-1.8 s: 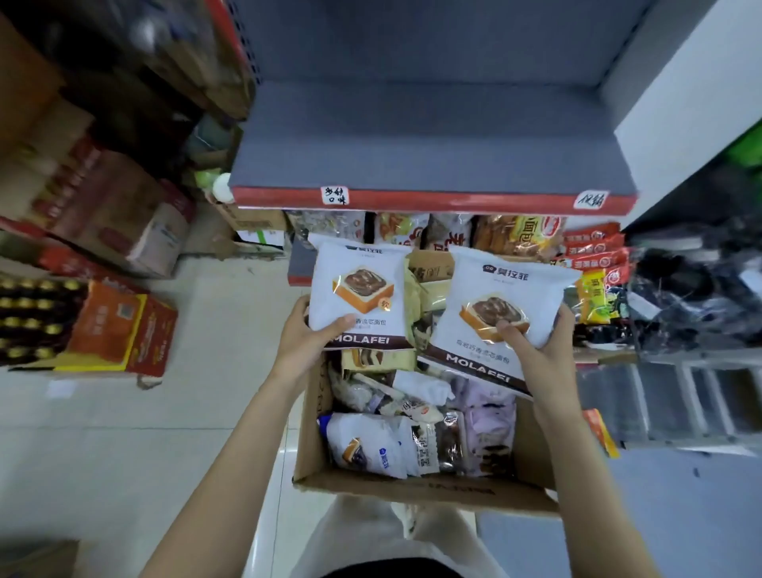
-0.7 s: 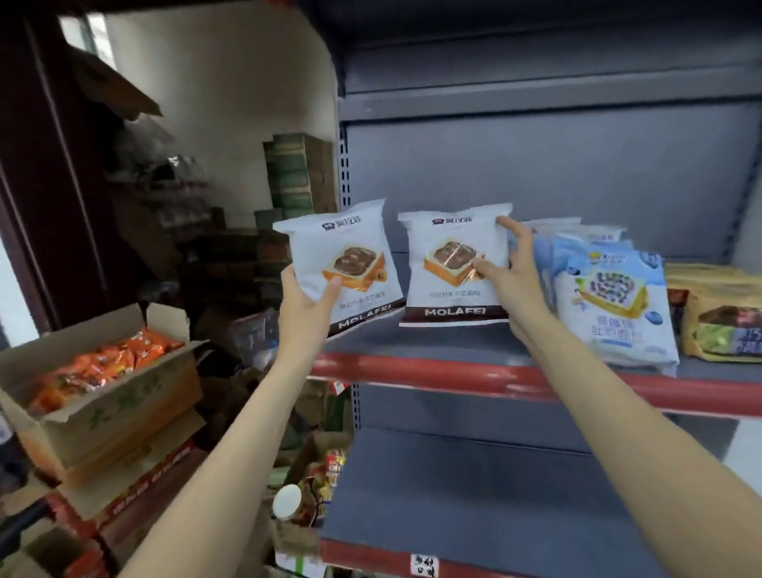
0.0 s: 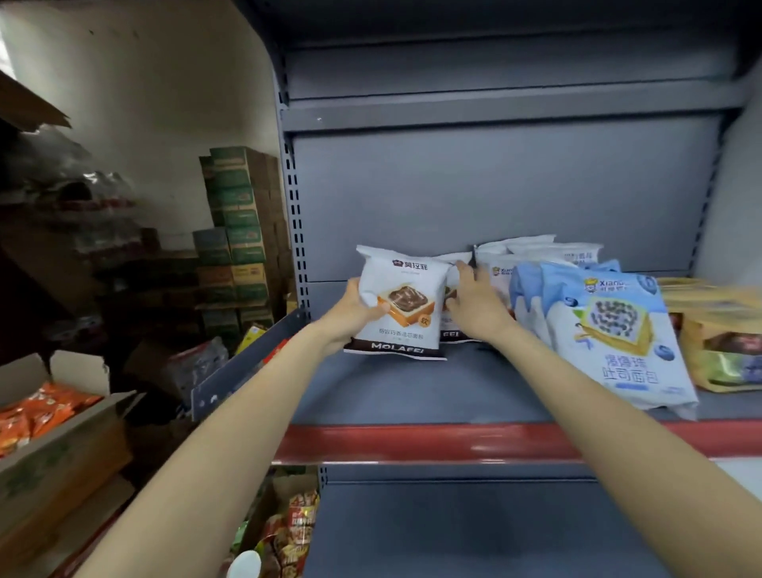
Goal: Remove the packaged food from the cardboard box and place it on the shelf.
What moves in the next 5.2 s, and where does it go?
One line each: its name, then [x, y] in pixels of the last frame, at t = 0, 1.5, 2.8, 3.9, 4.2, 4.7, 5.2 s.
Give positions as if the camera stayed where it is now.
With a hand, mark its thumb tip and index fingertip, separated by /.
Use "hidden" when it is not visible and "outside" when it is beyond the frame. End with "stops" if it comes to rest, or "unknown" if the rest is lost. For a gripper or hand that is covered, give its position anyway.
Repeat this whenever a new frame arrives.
white chocolate toast packet: [401, 304] hidden hidden [417, 303] [417, 303] [417, 303] hidden
white chocolate toast packet: [452, 296] hidden hidden [561, 315] hidden hidden hidden
white chocolate toast packet: hidden hidden outside [550, 523] [543, 340] [462, 312] [438, 272]
white and blue blueberry toast packet: outside outside outside outside [343, 441] [343, 325] [458, 324]
left hand: [388, 306]/[371, 286] outside outside [361, 575]/[324, 536] [303, 406]/[263, 385] [328, 300]/[288, 279] [450, 304]/[400, 294]
right hand: [456, 296]/[461, 256] outside outside outside/[609, 483] [602, 307]/[651, 237] [453, 282]/[432, 254] [469, 377]/[480, 314]

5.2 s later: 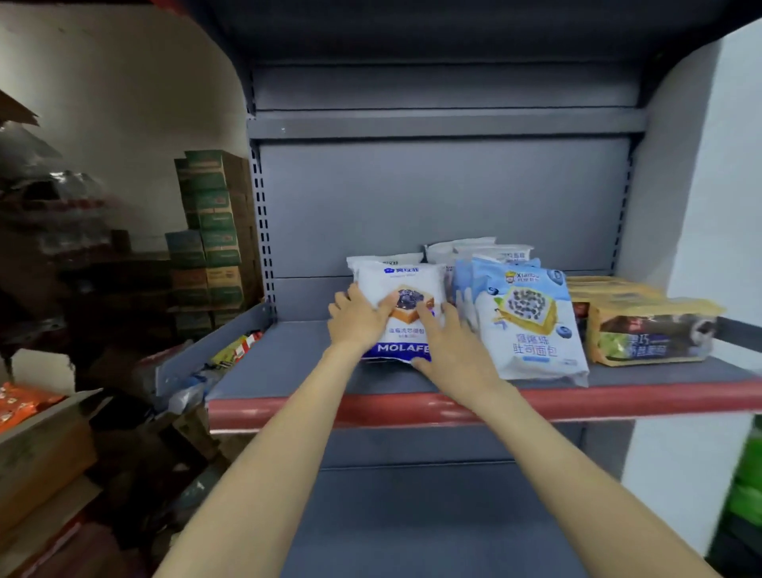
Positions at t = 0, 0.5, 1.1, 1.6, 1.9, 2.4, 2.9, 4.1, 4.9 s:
white and blue blueberry toast packet: [401, 310] [407, 326] stops
white and blue blueberry toast packet: outside outside outside outside outside outside outside outside [418, 319]
yellow mousse bread packet: outside outside outside outside outside outside outside outside [535, 462]
left hand: [396, 293]/[356, 286] [375, 354]/[375, 340] outside outside outside outside outside outside [402, 309]/[372, 294]
right hand: [410, 355]/[421, 301] [430, 406]/[423, 377] outside outside outside outside outside outside [535, 377]/[548, 387]

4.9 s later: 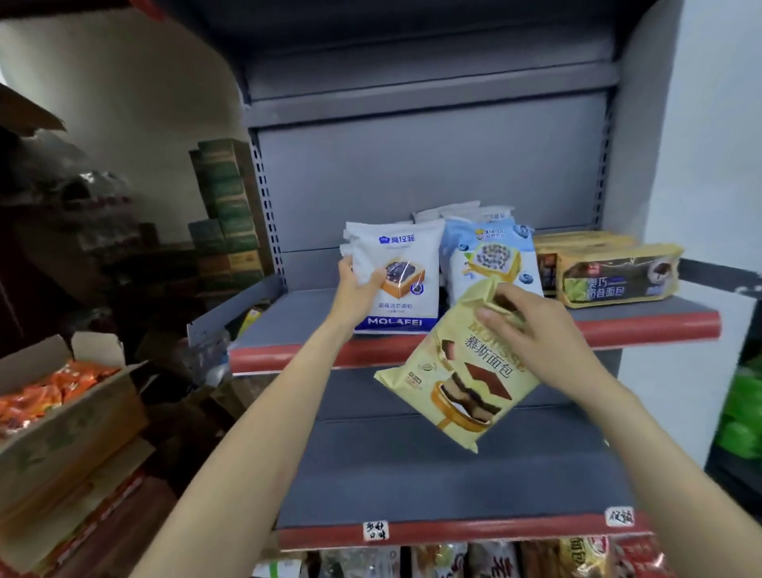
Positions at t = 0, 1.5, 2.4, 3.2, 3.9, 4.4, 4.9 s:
yellow mousse bread packet: [464, 367] [290, 259] hidden hidden hidden [313, 269] [313, 269]
yellow mousse bread packet: outside outside outside outside outside outside [349, 326]
yellow mousse bread packet: outside outside outside outside outside [315, 547] [165, 339]
left hand: [383, 268]/[359, 259] [234, 292]/[239, 287] outside outside outside [298, 561]/[269, 527] [138, 339]/[130, 331]
right hand: [477, 309]/[492, 319] [288, 255]/[286, 239] outside outside outside outside/[460, 531] [385, 322]/[404, 306]

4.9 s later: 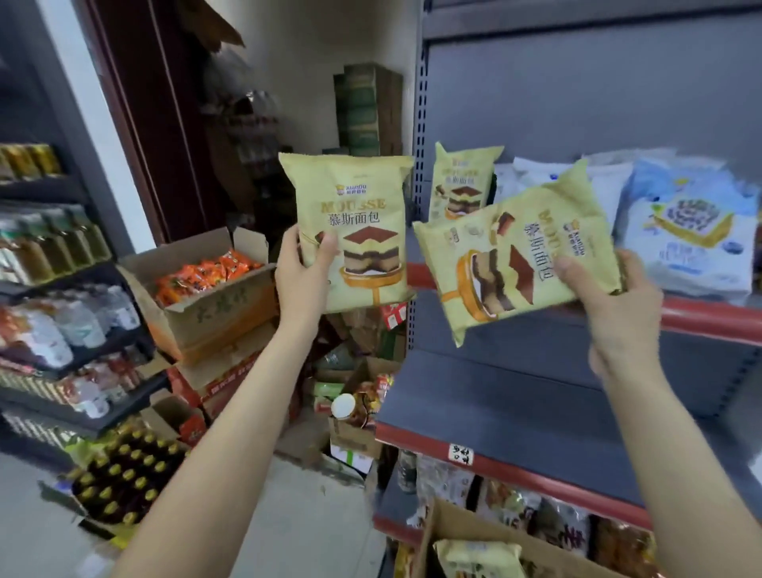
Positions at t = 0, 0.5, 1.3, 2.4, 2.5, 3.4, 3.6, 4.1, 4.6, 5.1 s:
yellow mousse bread packet: [519, 254] [501, 176] [416, 200] hidden hidden hidden hidden [405, 183] stops
yellow mousse bread packet: [351, 232] [434, 180] [456, 203] [456, 203] [456, 203] [456, 203] [456, 203] [456, 203] hidden hidden
yellow mousse bread packet: [479, 559] [479, 559] [479, 559] [479, 559] [479, 559] [517, 565] [503, 529] [452, 335] [431, 180] [441, 206]
left hand: [329, 229]/[320, 223] [428, 186]/[413, 158] [379, 218]/[378, 221] [434, 519]/[438, 512] [435, 550]/[440, 530] [490, 571]/[480, 544] [487, 517]/[470, 511] [426, 327]/[416, 323] [412, 178]/[405, 187] [428, 218]/[406, 170]
right hand: [556, 260]/[580, 248] [535, 172]/[568, 158] [428, 186]/[431, 154] outside/[501, 576] outside outside outside [539, 337]/[533, 311] [522, 296]/[526, 267] [509, 297]/[517, 265]

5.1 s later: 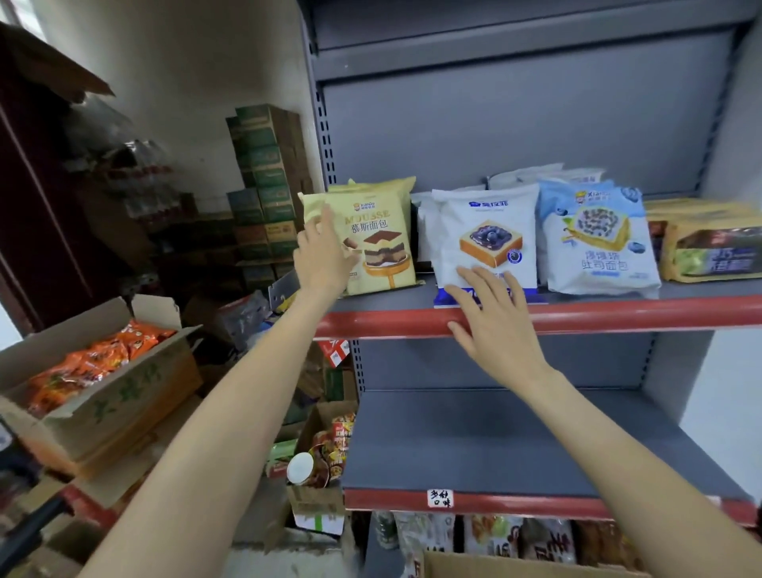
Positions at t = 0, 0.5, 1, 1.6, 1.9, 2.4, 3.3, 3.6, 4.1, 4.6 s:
yellow mousse bread packet: [369, 241] [377, 255] stops
purple mousse bread packet: outside outside outside outside outside outside outside outside [546, 574] [437, 456]
purple mousse bread packet: outside outside outside outside outside outside outside outside outside [522, 501]
left hand: [358, 254]/[324, 208] [419, 351]/[431, 355] outside outside outside outside outside outside [491, 560]/[478, 556] [394, 426]/[393, 429]
right hand: [457, 323]/[458, 289] [504, 382]/[495, 371] outside outside outside outside outside outside outside [545, 459]/[543, 461]

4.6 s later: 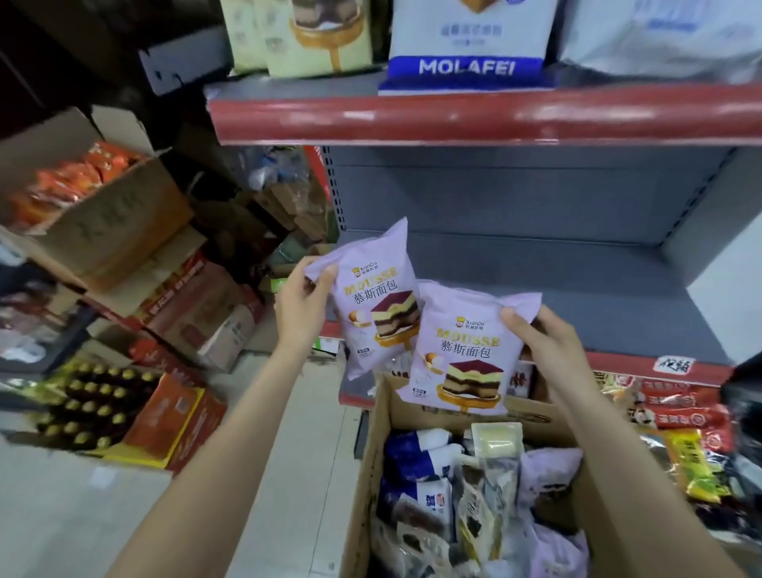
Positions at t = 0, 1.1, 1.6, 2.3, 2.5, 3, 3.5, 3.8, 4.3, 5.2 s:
purple mousse bread packet: [373, 298] [365, 205] [382, 213] stops
purple mousse bread packet: [468, 348] [401, 243] [356, 225] [342, 237] stops
purple mousse bread packet: [548, 472] [548, 472] [548, 472] [548, 472] [548, 472] [559, 465] [563, 456] [525, 428] [432, 426] [275, 340]
purple mousse bread packet: [556, 552] [556, 552] [556, 552] [556, 552] [556, 552] [553, 560] [559, 529] [588, 508] [569, 464] [354, 244]
left hand: [332, 264]/[334, 267] [340, 199]/[331, 191] [345, 247]/[327, 225] [422, 375]/[428, 375] [480, 457]/[488, 449] [535, 473]/[526, 441] [537, 461]/[528, 455] [487, 429]/[483, 437] [381, 404]/[384, 414] [247, 316]/[253, 317]
right hand: [503, 310]/[499, 312] [414, 218]/[410, 225] [367, 210]/[372, 211] [469, 409]/[470, 410] [534, 507]/[531, 502] [563, 540]/[553, 519] [578, 538]/[574, 509] [607, 525]/[630, 491] [601, 453]/[608, 439] [368, 229]/[380, 222]

